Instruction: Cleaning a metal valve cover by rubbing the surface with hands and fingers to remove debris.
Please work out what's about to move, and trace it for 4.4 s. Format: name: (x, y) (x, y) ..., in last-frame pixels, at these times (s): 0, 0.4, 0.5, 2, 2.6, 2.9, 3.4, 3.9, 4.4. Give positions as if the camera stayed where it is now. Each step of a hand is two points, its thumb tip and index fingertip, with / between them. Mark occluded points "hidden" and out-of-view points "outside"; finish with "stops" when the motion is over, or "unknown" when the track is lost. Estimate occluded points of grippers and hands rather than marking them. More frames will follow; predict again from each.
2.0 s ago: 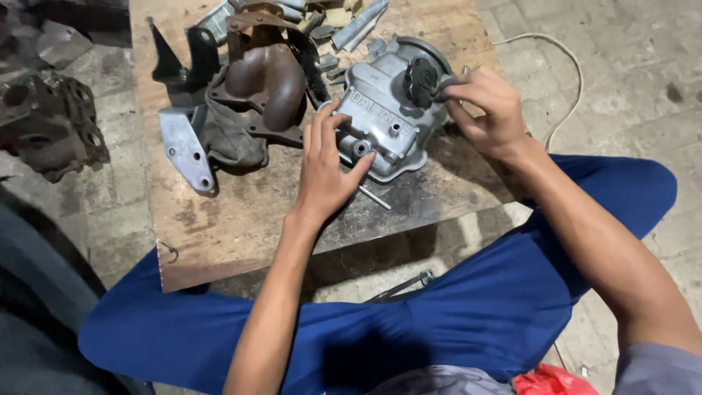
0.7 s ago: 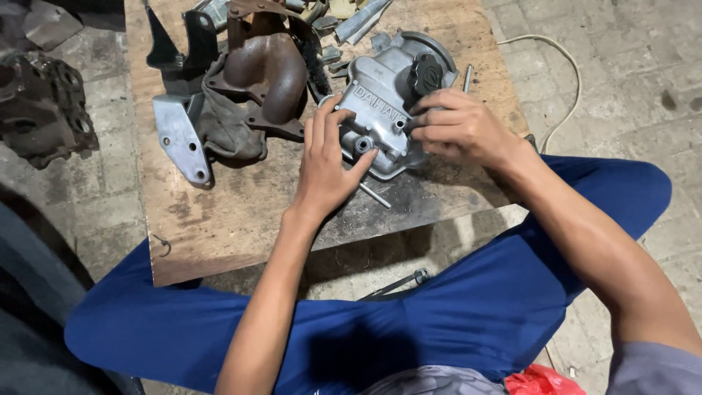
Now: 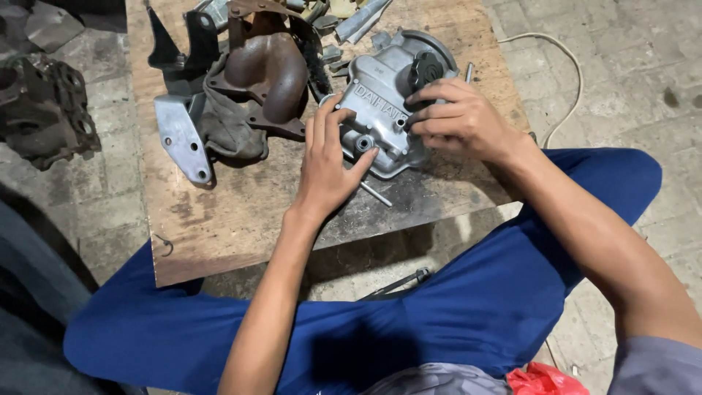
small grey piece of sandpaper: (409, 125) (410, 128) (411, 127) (407, 131) (440, 118) (425, 122) (415, 123) stops
right hand: (414, 135)/(415, 130) (414, 135)/(416, 134) (416, 134)/(416, 135) (413, 131)/(411, 132) (445, 117)/(442, 104) (444, 122)/(426, 120) (414, 134)/(417, 115) (412, 129)/(410, 116) (415, 134)/(413, 111)

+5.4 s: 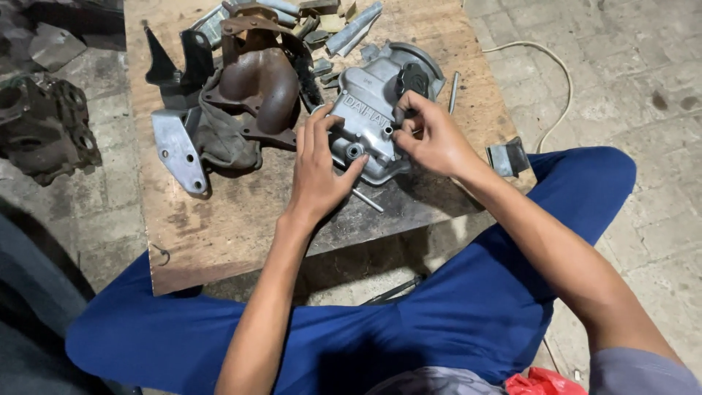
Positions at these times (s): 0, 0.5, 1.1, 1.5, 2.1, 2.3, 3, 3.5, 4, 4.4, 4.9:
small grey piece of sandpaper: (397, 124) (405, 119) (396, 123) (393, 123) (403, 127) (417, 115) (405, 127) (399, 133) (389, 144) (362, 128) (363, 133)
right hand: (398, 135)/(397, 118) (408, 129)/(406, 107) (399, 131)/(398, 112) (399, 132)/(395, 113) (411, 139)/(405, 110) (424, 125)/(420, 92) (413, 136)/(408, 116) (404, 144)/(403, 122) (393, 153)/(393, 115) (368, 135)/(369, 109) (369, 140)/(365, 128)

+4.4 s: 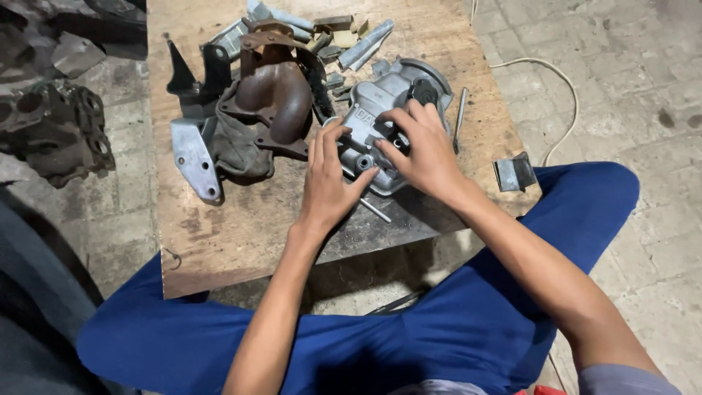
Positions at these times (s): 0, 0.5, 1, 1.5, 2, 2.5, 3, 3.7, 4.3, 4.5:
small grey piece of sandpaper: (374, 138) (375, 143) (377, 142) (374, 143) (368, 138) (372, 147) (366, 143) (363, 137) (376, 146) (344, 130)
left hand: (377, 171)/(350, 130) (379, 171)/(351, 132) (379, 171)/(348, 132) (376, 175)/(339, 126) (376, 175)/(342, 128) (374, 175)/(329, 120) (374, 176)/(328, 119) (371, 180)/(323, 118) (375, 179)/(330, 118) (374, 179)/(329, 117)
right hand: (380, 145)/(381, 120) (380, 150)/(377, 138) (386, 146)/(395, 141) (382, 145)/(379, 109) (384, 176)/(380, 148) (385, 191)/(385, 157) (373, 174)/(367, 144) (372, 167)/(367, 141) (386, 177)/(386, 157) (352, 156)/(350, 131)

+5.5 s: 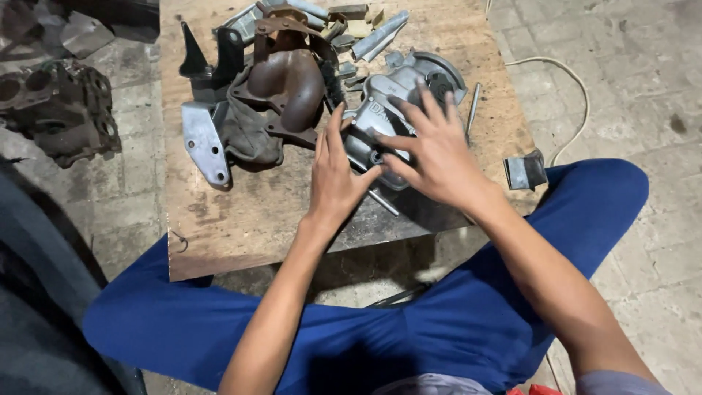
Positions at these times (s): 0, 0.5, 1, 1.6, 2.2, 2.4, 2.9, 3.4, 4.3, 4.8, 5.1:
small grey piece of sandpaper: (373, 134) (378, 138) (362, 140) (387, 120) (389, 118) (389, 124) (375, 134) (373, 137) (383, 136) (376, 131) (386, 133)
right hand: (382, 160)/(378, 139) (398, 165)/(387, 148) (387, 161)/(368, 143) (395, 130)/(386, 119) (402, 148)/(391, 125) (398, 150)/(391, 131) (393, 159)/(384, 144) (397, 154)/(379, 141) (415, 161)/(392, 143) (393, 156)/(372, 136) (412, 161)/(393, 139)

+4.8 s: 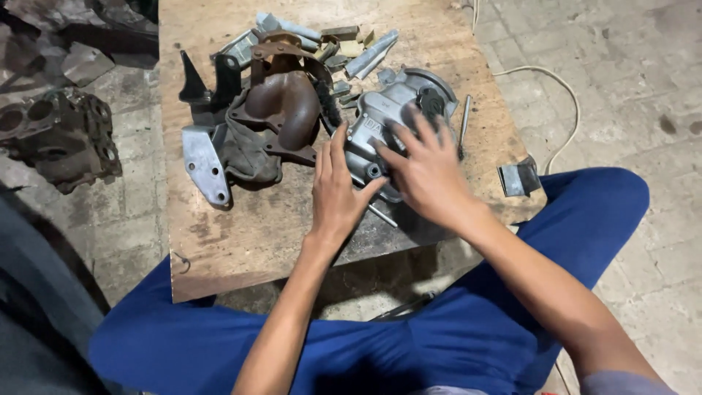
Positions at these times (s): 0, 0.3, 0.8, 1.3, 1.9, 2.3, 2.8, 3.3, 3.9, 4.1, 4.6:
small grey piece of sandpaper: (374, 143) (384, 144) (387, 144) (382, 139) (372, 136) (389, 146) (377, 145) (371, 140) stops
right hand: (392, 166)/(371, 147) (410, 170)/(391, 149) (413, 161)/(395, 150) (403, 162)/(391, 145) (375, 152)/(369, 135) (407, 165)/(395, 149) (404, 162)/(384, 148) (394, 163)/(371, 143) (379, 139)/(351, 125) (384, 167)/(361, 130) (391, 162)/(373, 138)

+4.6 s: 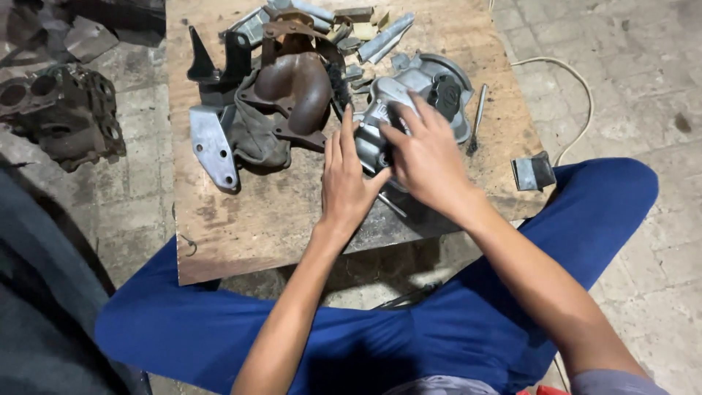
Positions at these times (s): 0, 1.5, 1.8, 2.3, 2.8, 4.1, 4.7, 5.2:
small grey piece of sandpaper: (381, 124) (391, 132) (392, 134) (394, 138) (395, 142) (405, 124) (403, 138) (405, 141)
right hand: (399, 152)/(382, 127) (381, 176)/(397, 136) (366, 160)/(383, 119) (371, 159)/(384, 120) (398, 149)/(401, 143) (411, 128)/(408, 122) (411, 176)/(405, 147) (421, 170)/(411, 152)

